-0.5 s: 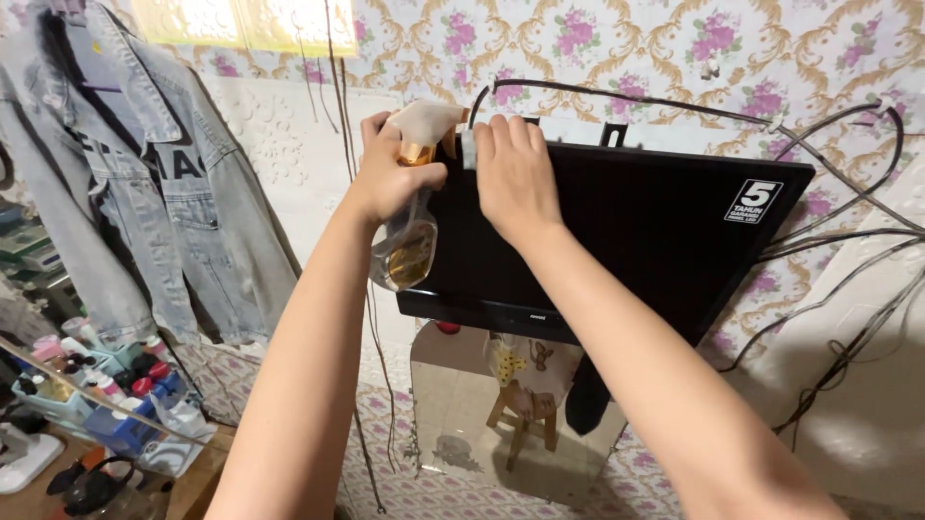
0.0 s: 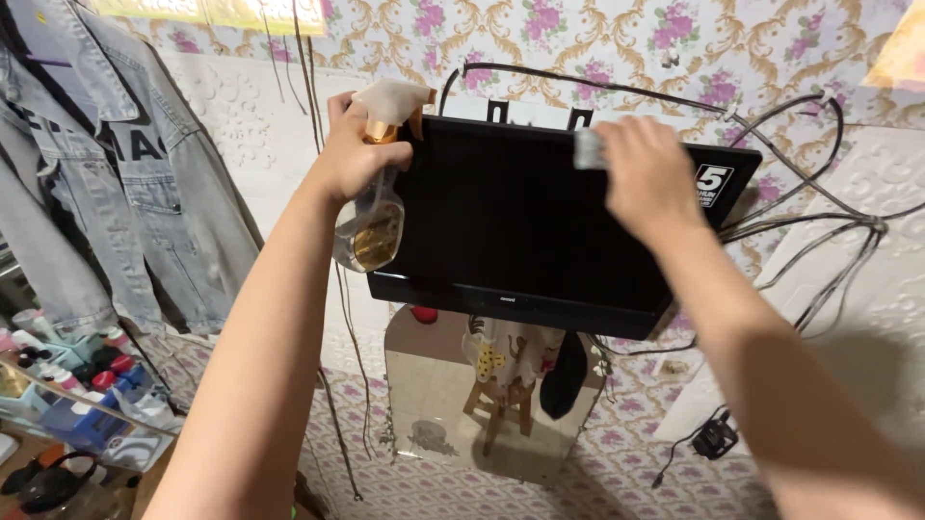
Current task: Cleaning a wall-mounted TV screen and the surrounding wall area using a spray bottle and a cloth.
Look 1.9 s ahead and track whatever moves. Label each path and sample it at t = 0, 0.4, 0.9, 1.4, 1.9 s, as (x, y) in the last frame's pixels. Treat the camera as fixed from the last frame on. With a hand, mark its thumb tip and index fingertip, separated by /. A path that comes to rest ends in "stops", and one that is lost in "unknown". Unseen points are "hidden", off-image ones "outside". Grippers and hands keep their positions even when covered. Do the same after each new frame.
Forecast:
light gray cloth: (591, 149) (658, 157) (435, 128) (565, 148) (677, 161)
right hand: (617, 158)/(603, 128) (676, 161)/(668, 141) (444, 137)/(441, 115) (593, 159)/(576, 126) (691, 168)/(686, 145)

